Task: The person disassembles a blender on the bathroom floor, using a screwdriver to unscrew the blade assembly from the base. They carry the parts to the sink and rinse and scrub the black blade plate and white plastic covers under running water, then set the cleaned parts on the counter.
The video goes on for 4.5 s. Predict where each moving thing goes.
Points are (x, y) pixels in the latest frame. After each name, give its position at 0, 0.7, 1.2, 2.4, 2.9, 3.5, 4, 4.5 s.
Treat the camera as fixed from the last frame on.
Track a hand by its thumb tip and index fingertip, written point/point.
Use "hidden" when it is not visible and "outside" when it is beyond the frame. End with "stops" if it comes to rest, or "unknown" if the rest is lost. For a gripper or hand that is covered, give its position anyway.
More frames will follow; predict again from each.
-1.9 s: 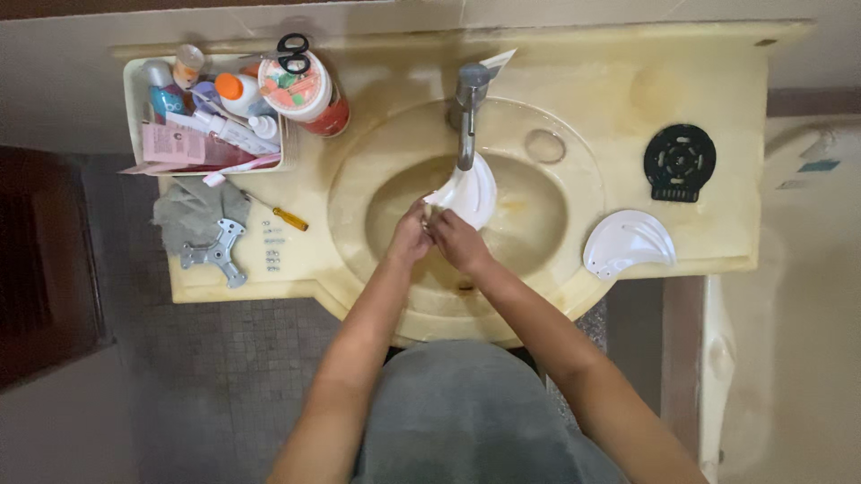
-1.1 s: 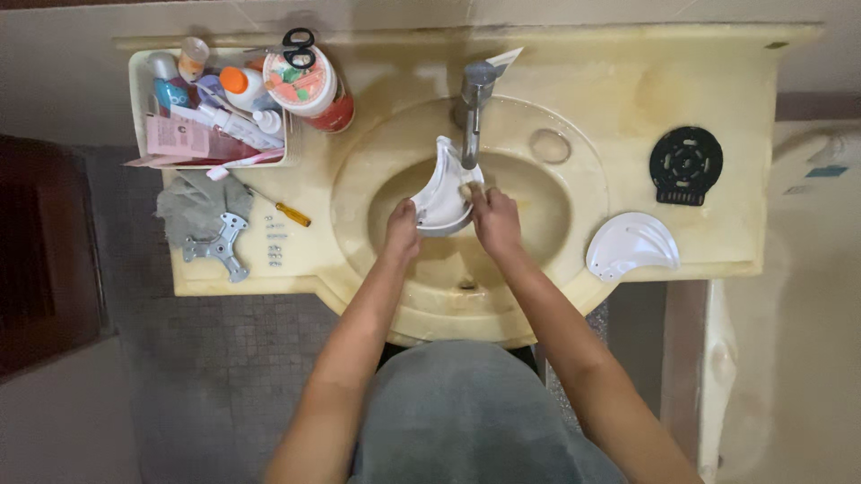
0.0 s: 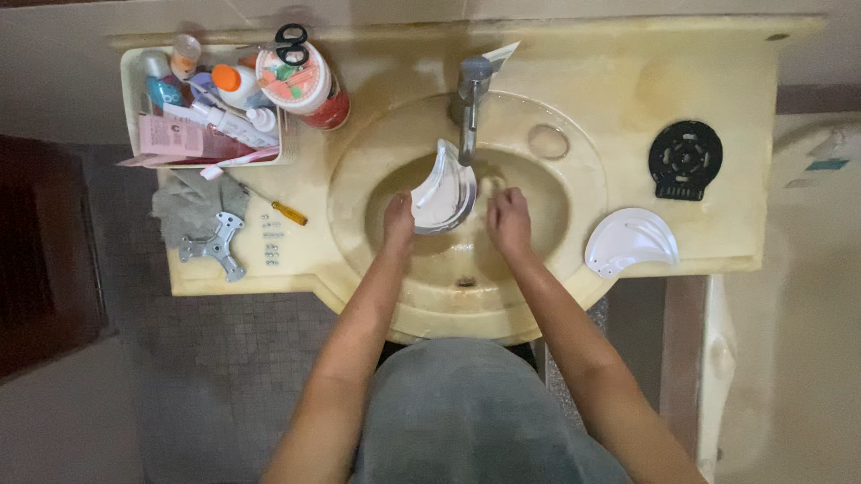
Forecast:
white crescent-shaped plastic blade: (445, 194) (448, 200) (448, 220) (448, 221) (446, 223) (452, 220) (440, 195) (442, 193)
small yellowish sponge: (492, 187) (482, 161) (457, 177) (478, 168) (461, 192) (472, 167) (457, 202) (469, 180)
left hand: (407, 182)/(413, 184) (417, 185)/(427, 189) (423, 192)/(428, 193) (415, 194)/(417, 197) (423, 191)/(424, 195) (427, 196)/(424, 195) (405, 183)/(406, 187) (412, 180)/(417, 180)
right hand: (489, 198)/(490, 182) (474, 178)/(475, 161) (454, 190)/(449, 176) (474, 185)/(475, 176) (455, 209)/(451, 190) (465, 175)/(465, 169) (458, 216)/(457, 191) (467, 193)/(469, 181)

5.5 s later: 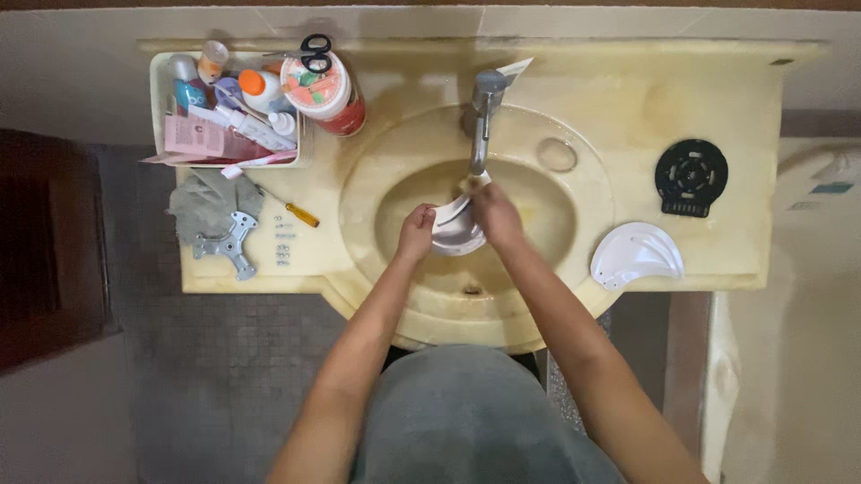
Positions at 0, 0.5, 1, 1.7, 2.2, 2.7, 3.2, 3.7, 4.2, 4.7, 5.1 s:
white crescent-shaped plastic blade: (459, 225) (482, 204) (472, 200) (478, 210) (455, 217) (452, 196) (463, 222) (475, 216) (455, 211) (453, 228) (450, 216)
small yellowish sponge: (470, 187) (437, 210) (442, 203) (431, 219) (490, 169) (447, 220) (477, 187) (487, 197) (486, 199) (475, 190) (461, 206)
left hand: (437, 200)/(444, 200) (416, 188)/(446, 195) (439, 193)/(443, 193) (443, 221)/(447, 216) (437, 211)/(437, 197) (430, 200)/(428, 192) (467, 224)/(470, 204) (481, 220)/(476, 210) (428, 194)/(436, 186) (437, 197)/(445, 197) (430, 191)/(442, 196)
right hand: (471, 198)/(470, 197) (435, 222)/(433, 206) (447, 216)/(436, 199) (434, 232)/(423, 216) (479, 178)/(477, 160) (445, 228)/(444, 220) (476, 187)/(475, 181) (485, 212)/(489, 190) (486, 202)/(489, 190) (469, 193)/(464, 185) (461, 217)/(457, 197)

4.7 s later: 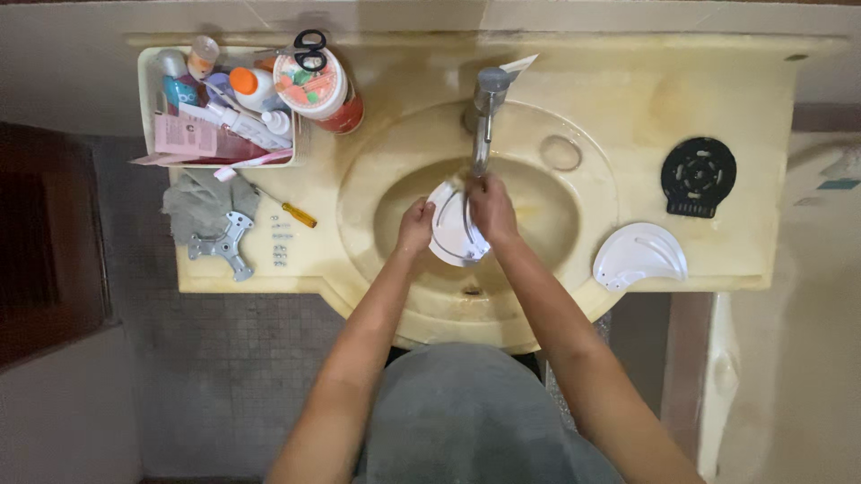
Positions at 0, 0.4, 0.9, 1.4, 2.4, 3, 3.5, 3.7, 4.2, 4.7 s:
white crescent-shaped plastic blade: (453, 225) (449, 213) (452, 207) (455, 215) (579, 166) (604, 139) (616, 135) stops
white crescent-shaped plastic blade: (639, 254) (639, 254) (639, 254) (639, 254) (639, 254) (639, 254) (639, 254) (634, 251) (644, 235) (509, 221)
small yellowish sponge: (476, 184) (461, 201) (461, 183) (504, 221) (576, 211) (594, 211) (620, 248) (613, 251) (617, 242) (532, 194)
left hand: (437, 191)/(445, 191) (430, 185)/(442, 190) (432, 179)/(437, 184) (428, 171)/(439, 170) (523, 171)/(526, 152) (532, 154)/(526, 154) (540, 229)/(530, 222) (533, 234)/(525, 224) (524, 199)/(517, 191) (436, 189)/(437, 183)
right hand: (469, 188)/(465, 179) (462, 212)/(457, 192) (451, 201)/(446, 180) (509, 217)/(512, 206) (569, 205)/(581, 198) (604, 201)/(596, 202) (603, 243)/(628, 241) (595, 248)/(616, 247) (599, 230)/(613, 234) (522, 201)/(534, 177)

